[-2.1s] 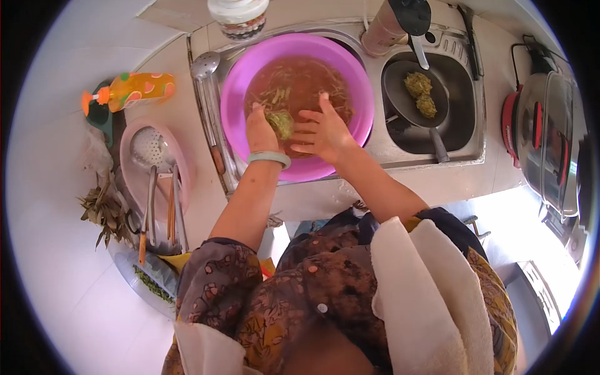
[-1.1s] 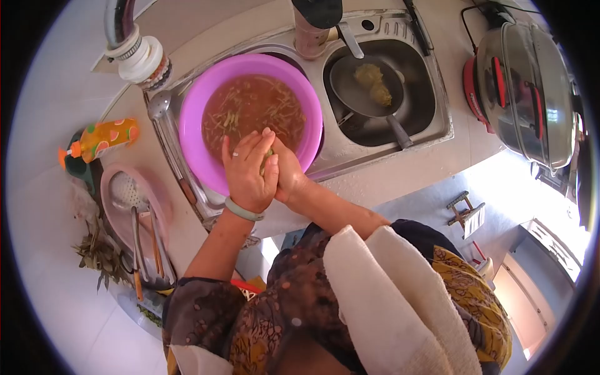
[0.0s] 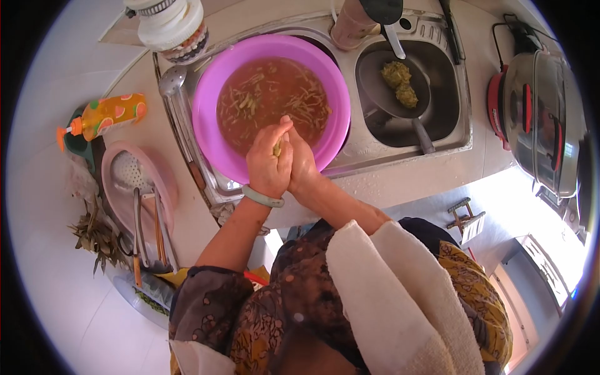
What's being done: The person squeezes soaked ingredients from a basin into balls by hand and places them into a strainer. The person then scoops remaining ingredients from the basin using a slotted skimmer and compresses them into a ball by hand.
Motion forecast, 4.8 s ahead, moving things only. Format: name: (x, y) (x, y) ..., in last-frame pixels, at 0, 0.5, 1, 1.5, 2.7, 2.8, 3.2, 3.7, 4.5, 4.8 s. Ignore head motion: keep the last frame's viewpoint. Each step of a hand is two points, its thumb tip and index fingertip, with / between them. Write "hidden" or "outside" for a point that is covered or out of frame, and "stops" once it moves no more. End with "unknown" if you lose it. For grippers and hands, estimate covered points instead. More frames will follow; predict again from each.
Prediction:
ball of squeezed green vegetable strips: (278, 148) (273, 146) (263, 144) (279, 158) hidden hidden hidden (268, 149) (277, 162) (269, 161)
left hand: (284, 142)/(288, 126) (279, 138)/(282, 128) (230, 130)/(249, 125) (291, 149)/(279, 119) (280, 148)/(289, 125) (281, 146)/(291, 124) (282, 144)/(292, 130) (251, 126)/(260, 115) (291, 159)/(279, 128) (277, 153)/(271, 128)
right hand: (289, 121)/(270, 131) (285, 120)/(267, 129) (285, 107)/(263, 122) (291, 118)/(261, 125) (288, 126)/(270, 134) (288, 125)/(270, 133) (287, 127)/(270, 136) (276, 114)/(248, 134) (283, 127)/(256, 133) (279, 129)/(253, 141)

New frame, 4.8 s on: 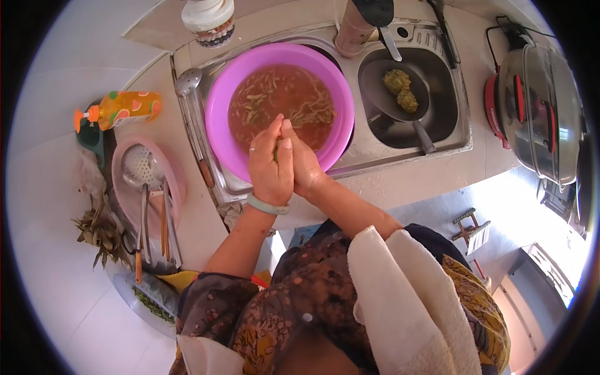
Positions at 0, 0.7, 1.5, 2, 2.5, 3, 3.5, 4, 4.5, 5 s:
ball of squeezed green vegetable strips: (277, 152) hidden hidden (261, 144) (285, 150) (282, 150) (279, 150) stops
left hand: (285, 142)/(280, 121) (277, 134)/(280, 120) (276, 136)/(279, 122) (237, 130)/(249, 124) (287, 150)/(271, 117) (286, 145)/(289, 134) (280, 140)/(282, 136) (280, 142)/(283, 140) (280, 143)/(282, 143) (278, 149)/(279, 148)
right hand: (288, 124)/(263, 135) (288, 120)/(270, 132) (284, 125)/(269, 134) (298, 107)/(277, 125) (297, 115)/(266, 126) (294, 115)/(266, 133) (289, 116)/(263, 132) (287, 128)/(268, 134) (287, 132)/(271, 137) (284, 138)/(266, 141)

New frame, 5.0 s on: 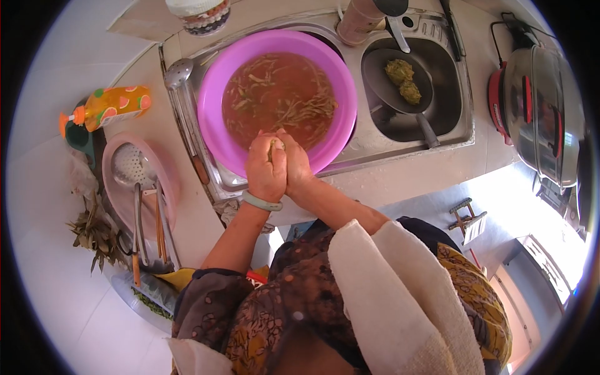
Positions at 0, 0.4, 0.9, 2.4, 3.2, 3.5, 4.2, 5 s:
ball of squeezed green vegetable strips: (276, 147) (286, 154) (288, 134) hidden (278, 146) (348, 106) (381, 73) (374, 76)
left hand: (278, 145)/(278, 143) (277, 133)/(279, 137) (275, 137)/(270, 126) (279, 128)/(284, 116) (261, 119)/(268, 113) (231, 126)/(247, 117) (253, 138)/(256, 132) (242, 99)/(230, 84)
right hand: (283, 132)/(264, 136) (290, 120)/(267, 131) (306, 102)/(276, 113) (289, 116)/(271, 130) (282, 114)/(266, 124) (364, 100)/(349, 88) (377, 72)/(384, 64) (259, 71)/(252, 63)

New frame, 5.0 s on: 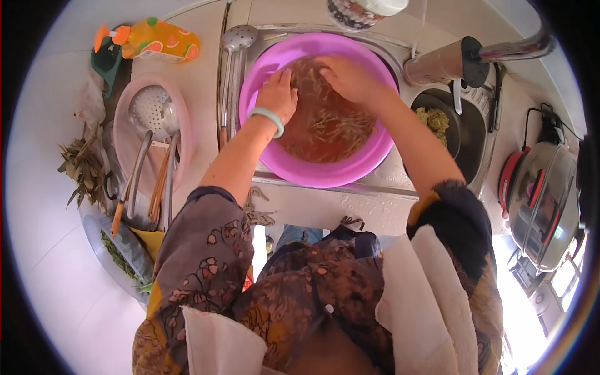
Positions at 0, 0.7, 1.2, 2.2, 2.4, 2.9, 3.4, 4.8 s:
small clump of green vegetable strips: hidden hidden hidden hidden hidden (338, 123) (314, 136) (281, 140)
left hand: (294, 90)/(287, 70) (308, 97)/(303, 89) (329, 115)/(328, 114) (326, 129)/(327, 138) (329, 126)/(332, 132) (294, 104)/(300, 101) (301, 122)/(319, 118) (276, 126)/(279, 136)
right hand: (324, 71)/(318, 60) (326, 91)/(323, 88) (341, 118)/(341, 118) (328, 131)/(328, 135) (324, 128)/(317, 134) (345, 107)/(335, 107) (295, 141)/(302, 123) (305, 81)/(301, 81)

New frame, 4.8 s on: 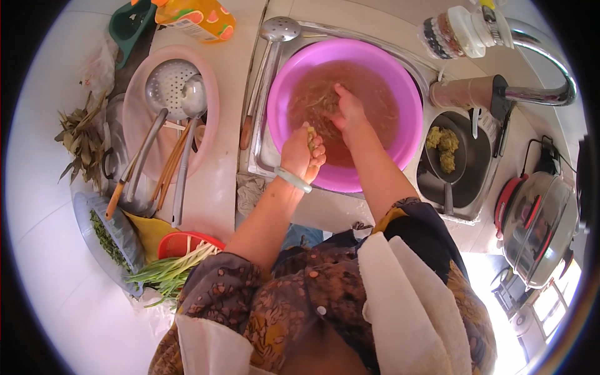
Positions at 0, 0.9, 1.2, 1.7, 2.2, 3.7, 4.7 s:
small clump of green vegetable strips: (311, 139) (326, 133) (332, 138) (332, 144) (312, 144) (303, 138) (337, 132)
left hand: (308, 125)/(311, 135) (306, 110)/(331, 107) (318, 118)/(339, 116) (329, 124)/(337, 126) (308, 125)/(313, 131) (290, 118)/(301, 113) (320, 119)/(337, 121)
right hand: (337, 85)/(330, 84) (370, 115)/(358, 106) (344, 153)/(342, 132) (350, 144)/(346, 130) (352, 92)/(352, 88) (335, 127)/(332, 120) (333, 162)/(323, 144)

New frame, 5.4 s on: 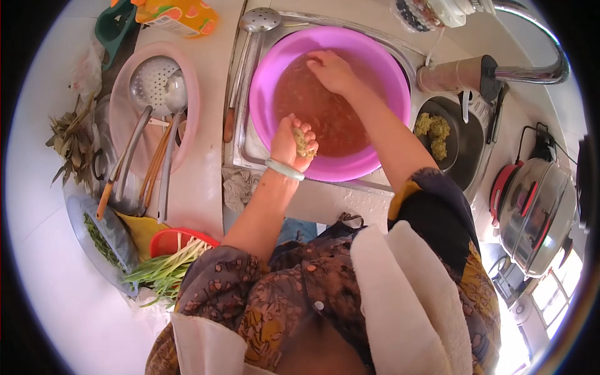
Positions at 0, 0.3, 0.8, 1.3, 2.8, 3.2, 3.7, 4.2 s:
small clump of green vegetable strips: (300, 140) (285, 143) (280, 133) (301, 127) (281, 122) (263, 121) (270, 123) (275, 127)
left hand: (296, 116)/(296, 125) (280, 118)/(282, 126) (270, 108)/(276, 112) (289, 106)/(304, 97) (270, 103)/(281, 96) (248, 104)/(258, 93) (257, 106)/(268, 97) (263, 109)/(274, 101)
right hand: (311, 61)/(312, 56) (282, 84)/(284, 81) (295, 141)/(295, 140) (354, 114)/(350, 110) (316, 90)/(318, 87) (295, 133)/(296, 135) (350, 102)/(346, 97) (374, 111)/(367, 111)

